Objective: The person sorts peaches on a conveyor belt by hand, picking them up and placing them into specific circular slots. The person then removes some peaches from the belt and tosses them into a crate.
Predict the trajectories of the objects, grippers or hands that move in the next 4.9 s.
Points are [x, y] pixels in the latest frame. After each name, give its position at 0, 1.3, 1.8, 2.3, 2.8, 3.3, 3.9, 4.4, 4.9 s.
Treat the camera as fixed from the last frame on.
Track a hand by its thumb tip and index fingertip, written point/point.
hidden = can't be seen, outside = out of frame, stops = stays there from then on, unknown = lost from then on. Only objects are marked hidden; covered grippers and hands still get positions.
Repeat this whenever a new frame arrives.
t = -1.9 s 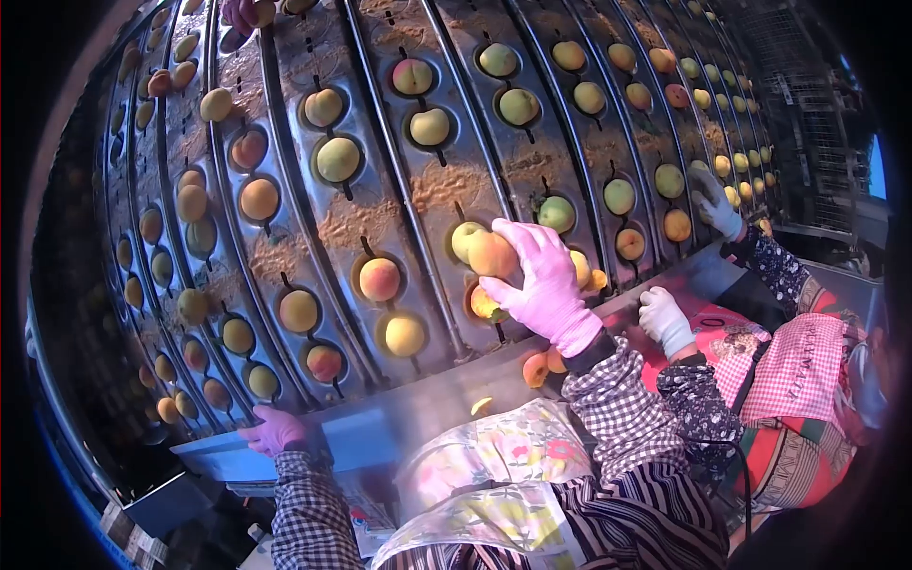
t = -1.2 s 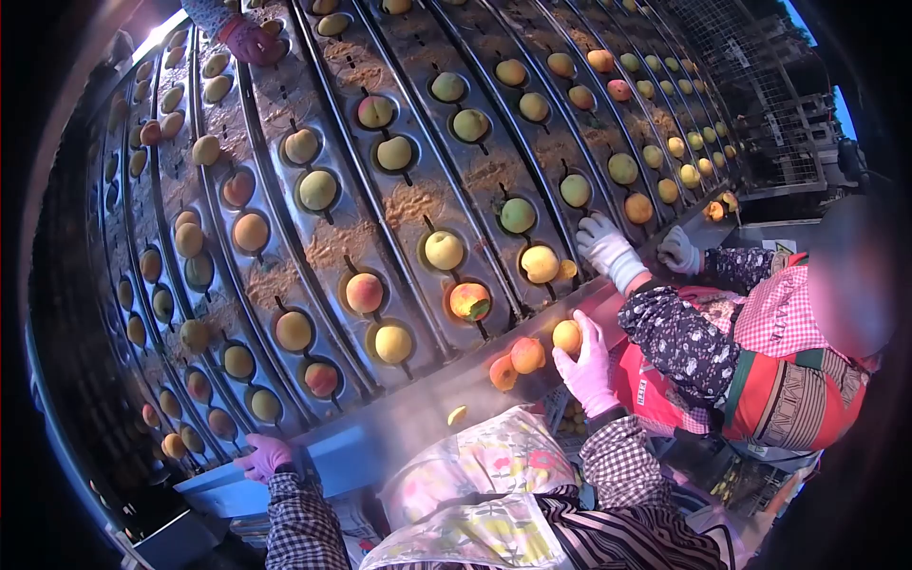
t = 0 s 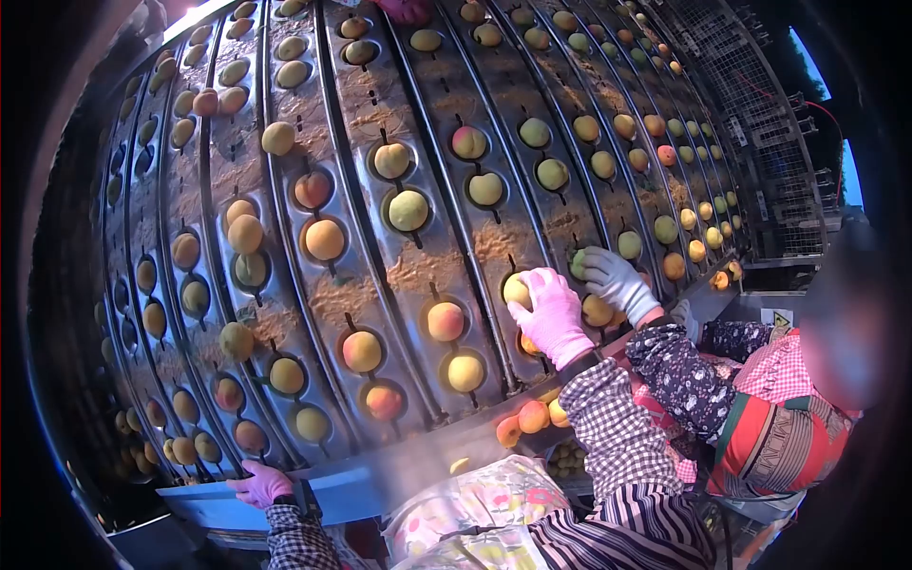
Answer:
pale yellow peach: [519, 291] [500, 292] hidden hidden hidden hidden hidden hidden hidden
yellow-green peach: [278, 138] [278, 138] [278, 138] [278, 138] [278, 138] [219, 216] [217, 332] [340, 440] [321, 481]
yellow peach: [245, 234] [245, 234] [245, 234] [245, 234] [245, 234] [243, 239] [243, 347] [350, 449] [327, 487]
left hand: [241, 460]/[226, 482] [244, 464]/[228, 484] [238, 465]/[223, 484] [214, 469]/[201, 485] [209, 471]/[194, 485] [209, 470]/[194, 484] [205, 465]/[192, 484] [207, 442]/[169, 431] [230, 367]/[215, 331]
right hand: [516, 307]/[524, 276] [426, 207]/[429, 166] [402, 231]/[395, 188] [367, 181]/[379, 143] [285, 156]/[288, 112] [211, 243]/[208, 198] [206, 364]/[198, 318] [319, 479]/[319, 420] [295, 513]/[304, 462]

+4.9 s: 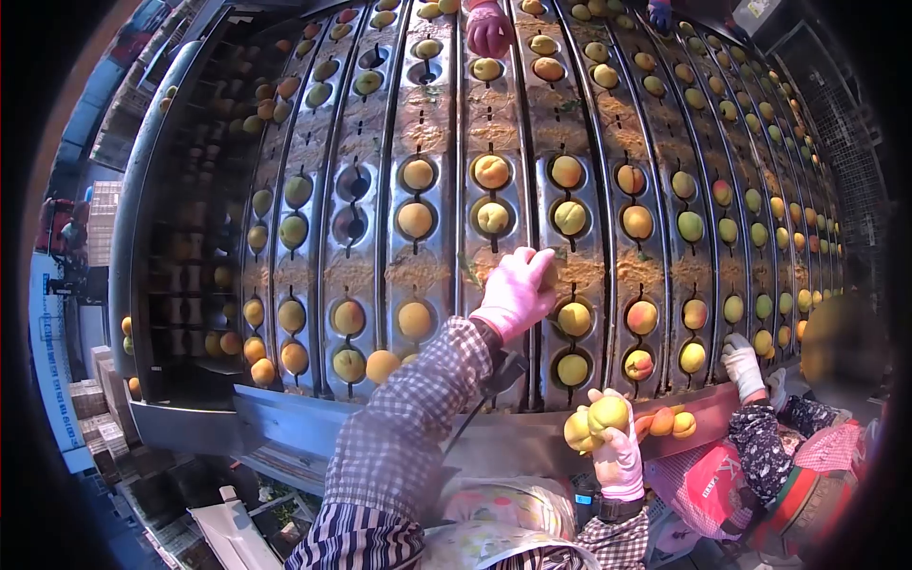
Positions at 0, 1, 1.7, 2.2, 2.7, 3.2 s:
yellow-green peach: [608, 415] [340, 172] [355, 185] stops
yellow peach: [581, 430] [351, 225] stops
yellow-green peach: [543, 272] hidden [427, 303] [458, 423] [603, 546] hidden
left hand: [546, 291]/[550, 253] [336, 214]/[323, 186] [374, 267]/[384, 250] [446, 411]/[462, 390] [474, 463]/[484, 446] [404, 459]/[406, 433]
right hand: [608, 435]/[610, 392] [326, 181]/[343, 153] [406, 312]/[435, 275] [453, 441]/[478, 404] [590, 554]/[590, 557] [606, 476]/[632, 466]

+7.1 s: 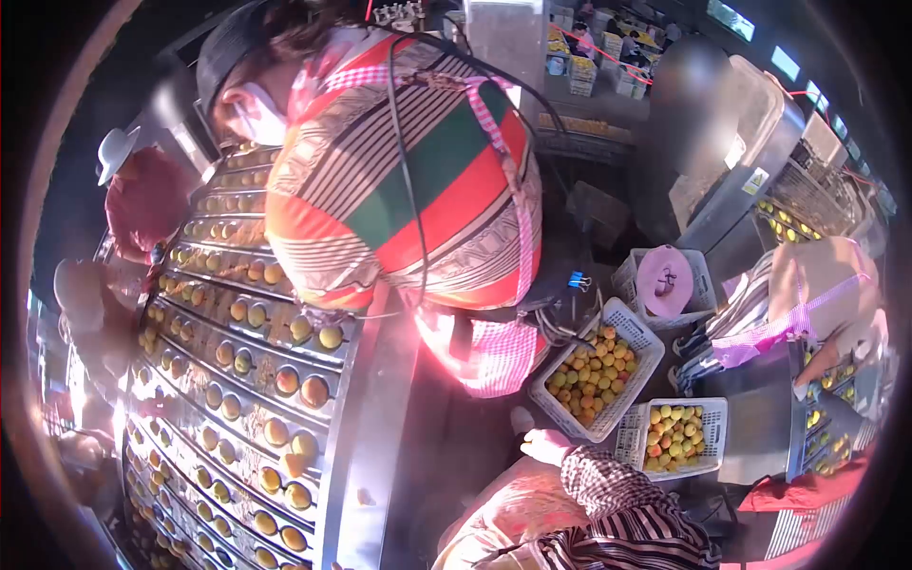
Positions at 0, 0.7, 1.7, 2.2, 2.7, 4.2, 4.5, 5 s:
golden peach: [193, 337] [193, 337] [193, 337] [192, 325] [198, 332] [238, 310] stops

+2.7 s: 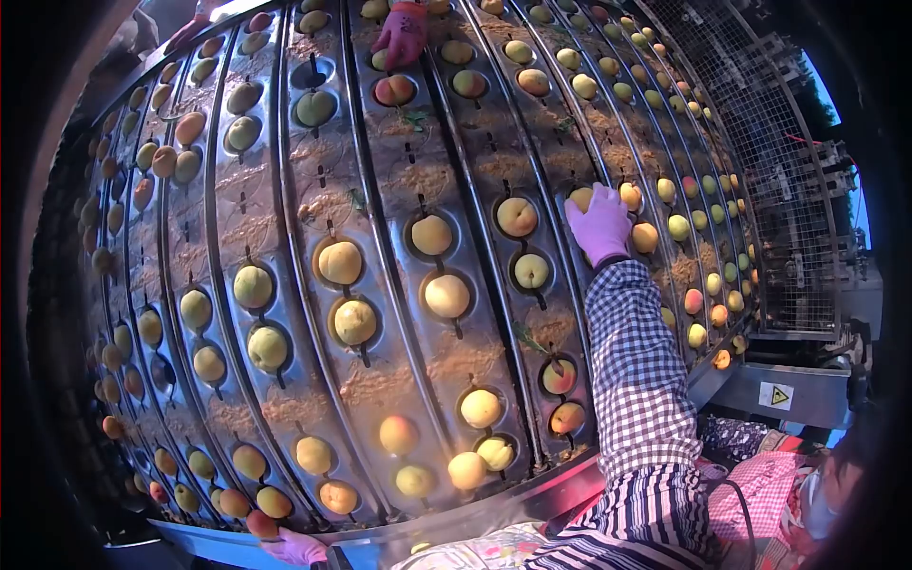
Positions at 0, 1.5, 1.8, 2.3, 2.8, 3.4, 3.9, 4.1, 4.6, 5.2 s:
right hand: [566, 203]/[589, 188] [460, 294]/[478, 257] [448, 314]/[451, 273] [444, 316]/[446, 276] [441, 309]/[447, 275] [435, 250]/[428, 214] [401, 245]/[416, 211] [333, 282]/[328, 241] [335, 326]/[343, 289] [284, 366]/[274, 321]

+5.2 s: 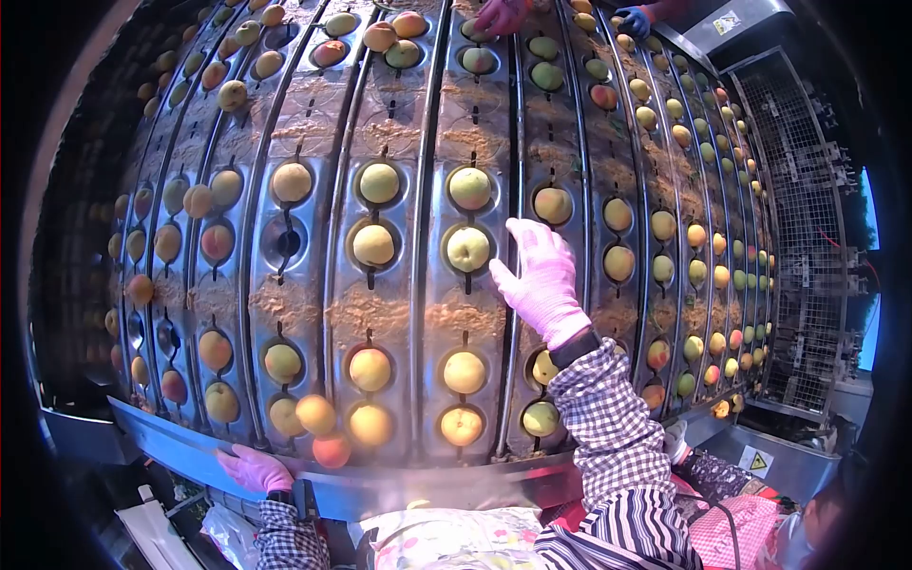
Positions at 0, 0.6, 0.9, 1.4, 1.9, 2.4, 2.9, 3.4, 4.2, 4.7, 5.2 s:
yellow-green peach: [379, 182] [379, 182] [379, 182] [379, 182] [379, 182] [379, 182] [379, 182] [373, 184] [332, 185] [301, 188] [301, 188]
yellow-orange peach: [198, 201] [198, 201] [198, 201] [198, 201] [198, 201] [198, 201] [198, 201] [198, 201] [198, 201] [193, 201] [267, 236]
left hand: [231, 445]/[214, 449] [216, 439]/[198, 442] [195, 432]/[181, 435] [186, 427]/[171, 430] [188, 427]/[172, 431] [188, 426]/[172, 429] [189, 426]/[172, 429] [186, 425]/[170, 429] [153, 411]/[140, 413] stops
right hand: [498, 268]/[513, 223] [467, 206]/[485, 176] [459, 204]/[466, 168] [443, 204]/[457, 163] [361, 268]/[363, 225] [375, 261]/[380, 222] [363, 256]/[363, 223] [387, 194]/[395, 164] [299, 191]/[297, 154] [189, 214]/[193, 182] [267, 254]/[264, 216]

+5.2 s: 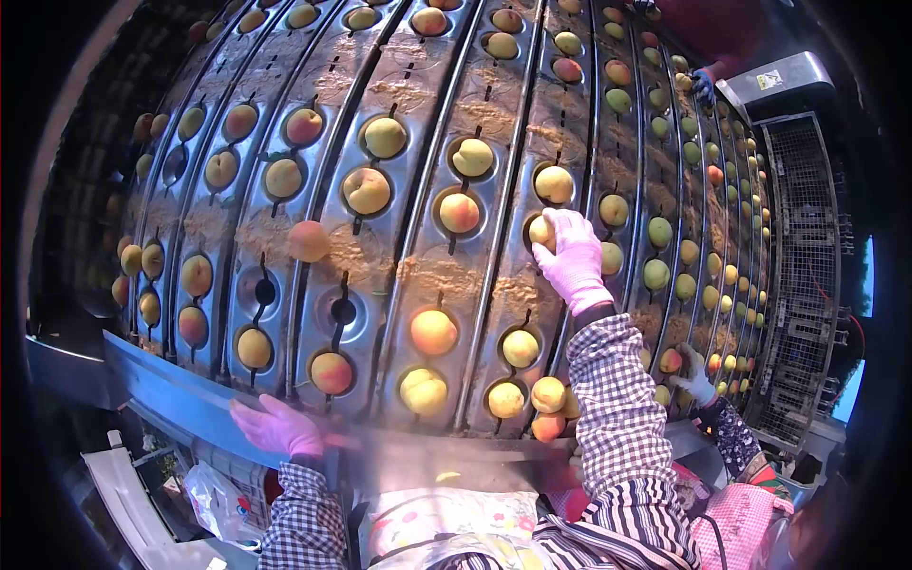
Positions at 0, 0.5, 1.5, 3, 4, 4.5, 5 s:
yellow-orange peach: [546, 231] hidden hidden [512, 224] hidden hidden hidden
red-orange peach: [308, 241] [308, 241] [308, 241] [308, 241] [318, 250] [348, 311] [348, 313]
left hand: [261, 395]/[231, 399] [262, 396]/[231, 401] [250, 392]/[218, 395] [204, 374]/[175, 375] [201, 369]/[171, 372] [198, 364]/[171, 369] [167, 348]/[144, 355]
right hand: [538, 246]/[548, 211] [513, 242]/[512, 203] [465, 172]/[479, 140] [372, 149]/[380, 122] [300, 271]/[312, 226] [326, 326]/[353, 294] [321, 323]/[356, 299]

